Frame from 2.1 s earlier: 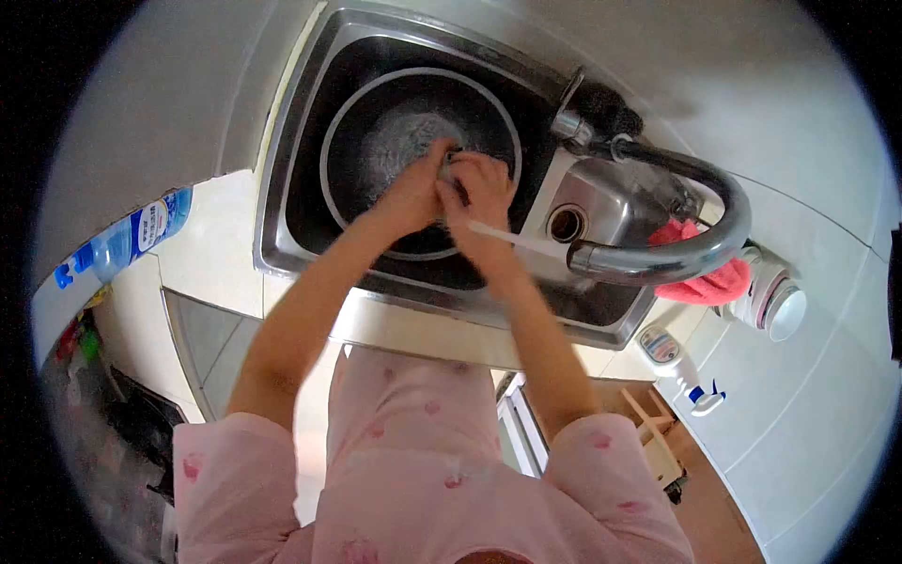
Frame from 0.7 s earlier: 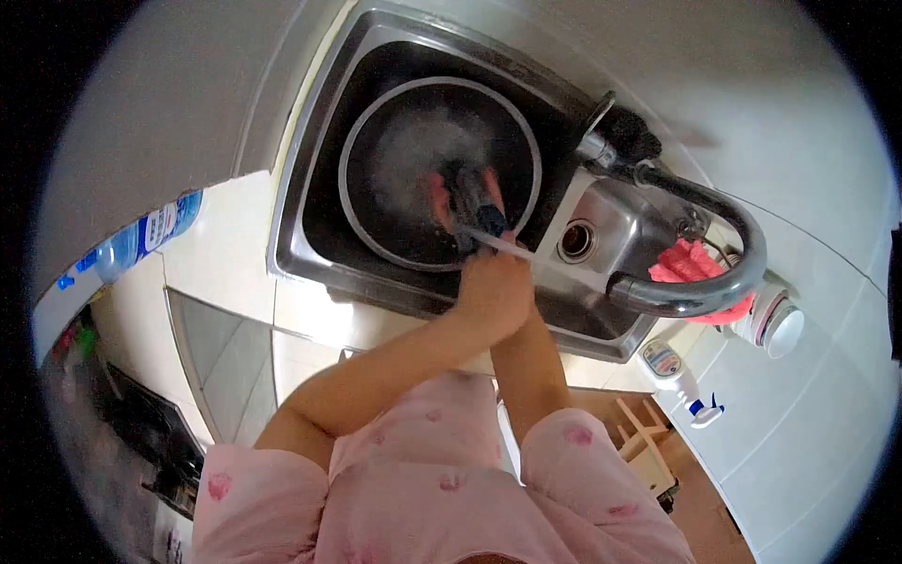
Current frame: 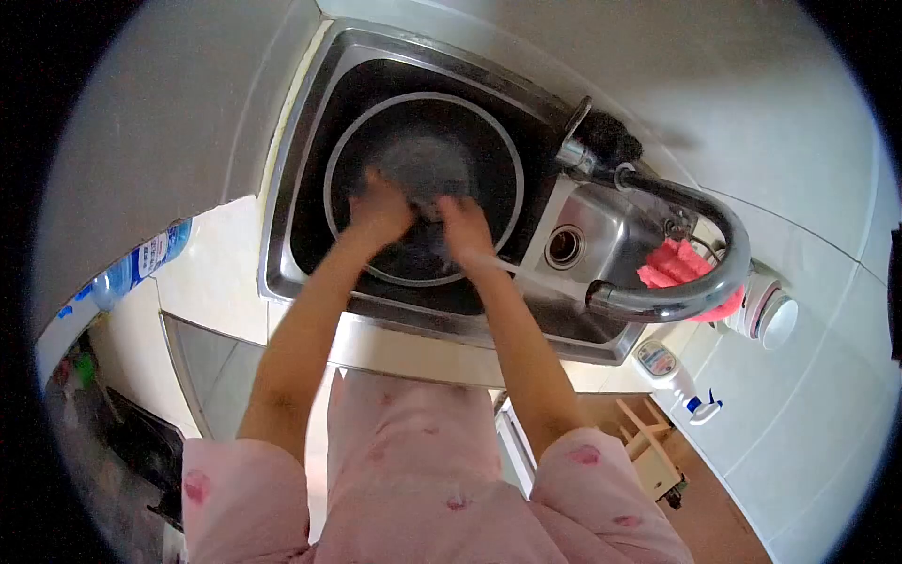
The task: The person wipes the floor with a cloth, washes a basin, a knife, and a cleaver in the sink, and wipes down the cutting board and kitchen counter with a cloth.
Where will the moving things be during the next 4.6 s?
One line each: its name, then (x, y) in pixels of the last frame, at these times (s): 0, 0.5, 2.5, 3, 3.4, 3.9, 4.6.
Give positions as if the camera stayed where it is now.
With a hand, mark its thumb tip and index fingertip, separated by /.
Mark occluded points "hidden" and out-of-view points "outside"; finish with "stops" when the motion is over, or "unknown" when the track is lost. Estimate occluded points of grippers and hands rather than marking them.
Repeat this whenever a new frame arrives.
dark grey dishcloth: (426, 220) (456, 238) (449, 232) (448, 230) (421, 245) (462, 240) (468, 208)
left hand: (399, 203)/(391, 169) (464, 217)/(449, 211) (436, 196)/(428, 195) (422, 214)/(418, 209) (501, 242)/(483, 221) (452, 208)/(444, 195) (459, 211)/(456, 181)
right hand: (467, 190)/(448, 188) (475, 202)/(454, 205) (467, 205)/(447, 196) (466, 191)/(456, 192) (462, 213)/(461, 212) (500, 200)/(471, 197) (480, 212)/(483, 201)

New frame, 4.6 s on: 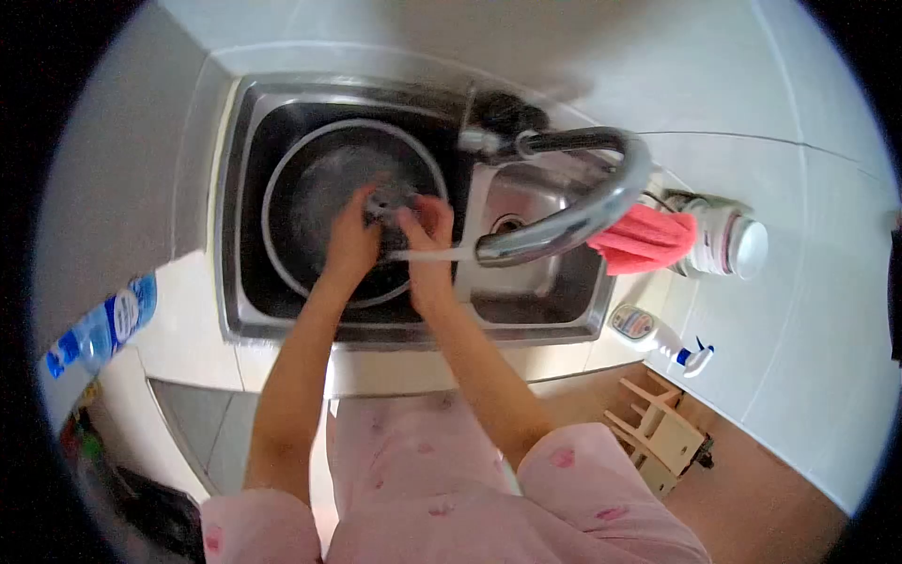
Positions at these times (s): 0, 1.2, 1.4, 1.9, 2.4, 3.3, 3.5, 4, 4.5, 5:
dark grey dishcloth: (388, 216) (378, 223) (386, 232) (368, 244) (410, 247) (400, 244) (385, 242) (400, 232) (409, 214) (417, 235)
left hand: (382, 222)/(374, 195) (413, 262)/(394, 230) (406, 246)/(395, 236) (439, 235)/(409, 222) (386, 222)/(382, 225) (439, 277)/(425, 246) (362, 216)/(355, 212) (378, 222)/(368, 216) (382, 225)/(376, 217) (392, 204)/(409, 205)
right hand: (393, 215)/(398, 206) (385, 212)/(362, 222) (396, 213)/(374, 226) (407, 207)/(388, 207) (425, 213)/(410, 212) (400, 219)/(367, 220) (394, 213)/(370, 218) (393, 209)/(379, 216) (405, 203)/(387, 207) (399, 227)/(405, 204)

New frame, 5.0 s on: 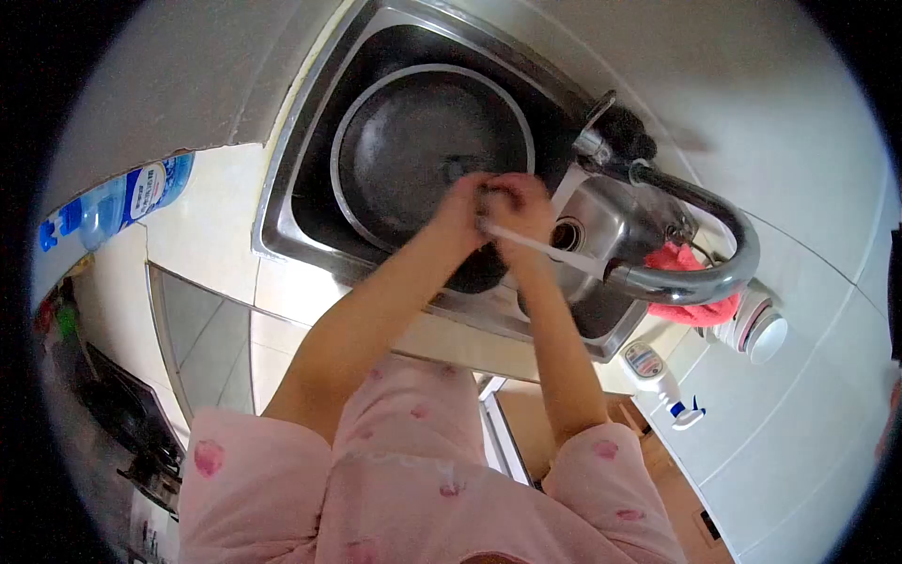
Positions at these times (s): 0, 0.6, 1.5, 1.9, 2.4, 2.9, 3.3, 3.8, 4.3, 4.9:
dark grey dishcloth: (488, 206) (483, 177) (434, 162) (450, 175) (614, 326) (670, 307) stops
dark steel wool scourer: (627, 134) (627, 134) (627, 134) (627, 134) (627, 134) (633, 142) (656, 173) (542, 162) (440, 164) (424, 73)
left hand: (486, 170)/(499, 177) (488, 186)/(508, 182) (454, 211)/(448, 205) (459, 228)/(456, 216) (577, 322)/(581, 284) (644, 194)/(637, 150) (631, 209)/(647, 179) (363, 219)/(336, 180) (350, 195)/(350, 187) (354, 200)/(356, 182)
right hand: (490, 197)/(502, 177) (526, 146)/(519, 143) (436, 169)/(442, 156) (460, 193)/(461, 182) (615, 324)/(631, 330) (661, 323)/(688, 340) (636, 221)/(626, 209) (640, 176)/(658, 170) (433, 172)/(456, 151) (404, 75)/(432, 78)

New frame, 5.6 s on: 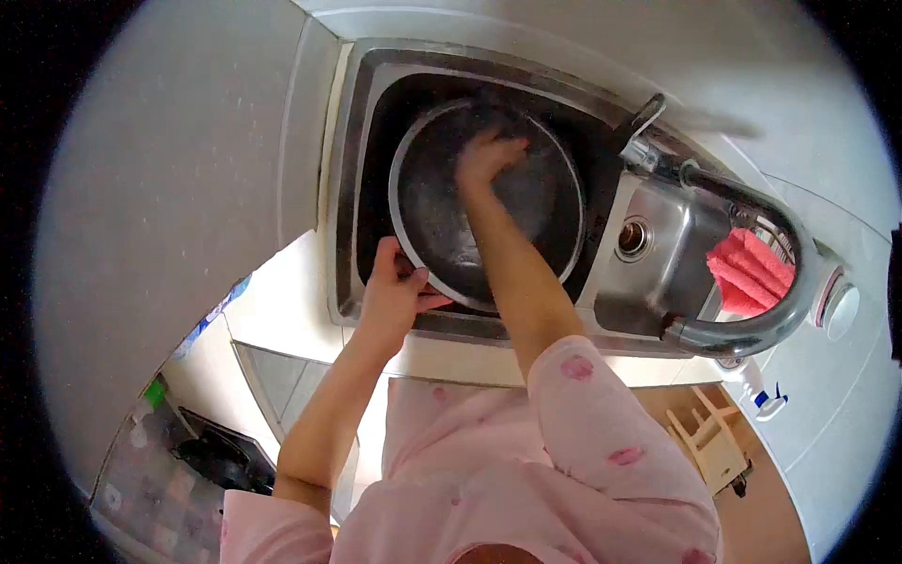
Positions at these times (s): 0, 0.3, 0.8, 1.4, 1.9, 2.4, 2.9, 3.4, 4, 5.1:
round metal basin: (486, 204) (487, 205) (488, 207) (489, 208) (478, 293) (624, 359) (661, 366) (672, 378) (592, 358) (459, 181)
dark steel wool scourer: (490, 120) (385, 171) (508, 147) (567, 309) (609, 258) (643, 192) (637, 199) (633, 214) (703, 283) hidden
left hand: (426, 276)/(420, 250) (424, 269)/(418, 241) (433, 254)/(425, 228) (440, 246)/(434, 236) (388, 413)/(377, 388) (610, 483)/(620, 469) (662, 462)/(664, 426) (664, 472)/(663, 457) (534, 470)/(532, 453) (353, 322)/(346, 352)
right hand: (497, 125)/(519, 126) (398, 166)/(413, 158) (493, 170)/(493, 149) (551, 288)/(547, 268) (584, 270)/(607, 251) (613, 185)/(623, 179) (611, 209)/(613, 197) (597, 216)/(596, 204) (667, 282)/(668, 268) (468, 165)/(473, 151)

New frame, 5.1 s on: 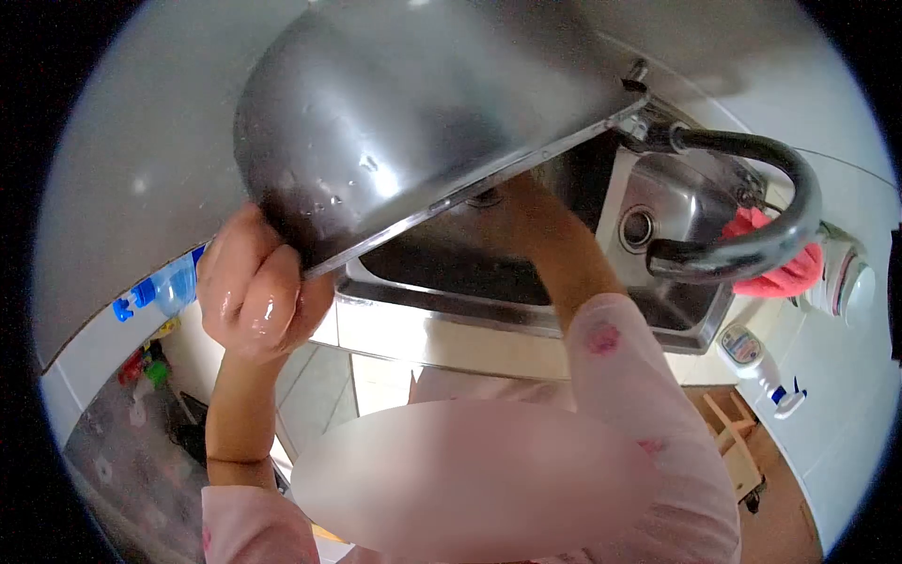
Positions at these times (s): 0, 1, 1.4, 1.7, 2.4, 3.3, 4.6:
round metal basin: (423, 120) (471, 180) (477, 185) (474, 179) (482, 184) stops
dark steel wool scourer: hidden (713, 137) (670, 111) stops
blue and white striped cloth: (799, 293) (799, 293) (799, 293) (799, 293) hidden outside (426, 552)
cleaver with dark wooden handle: hidden hidden hidden hidden hidden outside (311, 557)
left hand: (310, 239)/(291, 252) (380, 199)/(373, 207) (399, 210)/(398, 202) (403, 226)/(384, 202) (609, 403)/(586, 365) outside outside
right hand: (468, 153)/(474, 140) (705, 141)/(717, 147) (652, 232)/(660, 210) (760, 297)/(770, 297) (753, 316)/(752, 301) (377, 519)/(368, 512) (313, 519)/(310, 515)

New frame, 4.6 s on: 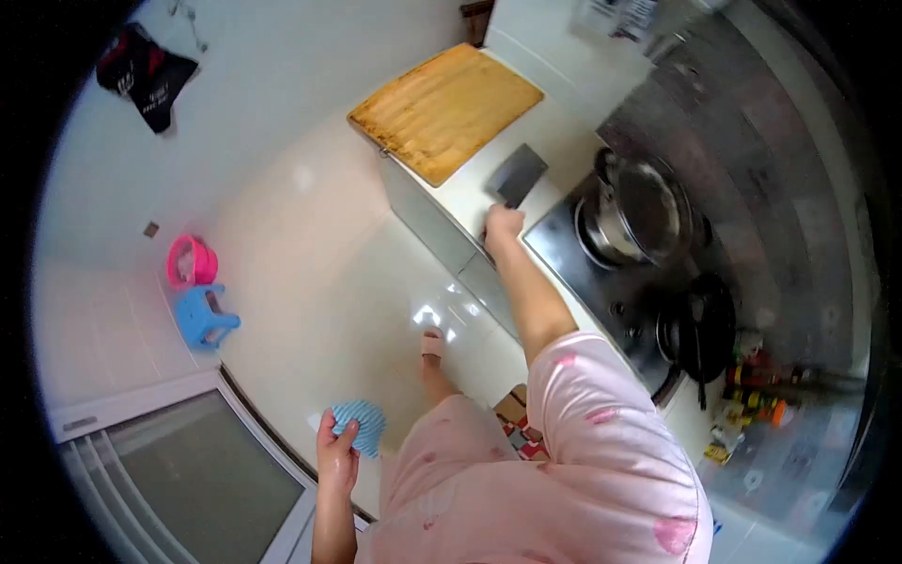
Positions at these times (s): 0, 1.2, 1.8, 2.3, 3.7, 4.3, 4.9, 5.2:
blue and white striped cloth: (359, 426) (591, 552) hidden hidden outside (596, 545) outside outside
cleaver with dark wooden handle: (514, 179) outside outside outside outside outside outside outside
left hand: (355, 421)/(349, 406) outside outside outside outside outside outside outside
right hand: (502, 211)/(507, 212) outside outside outside outside outside outside outside

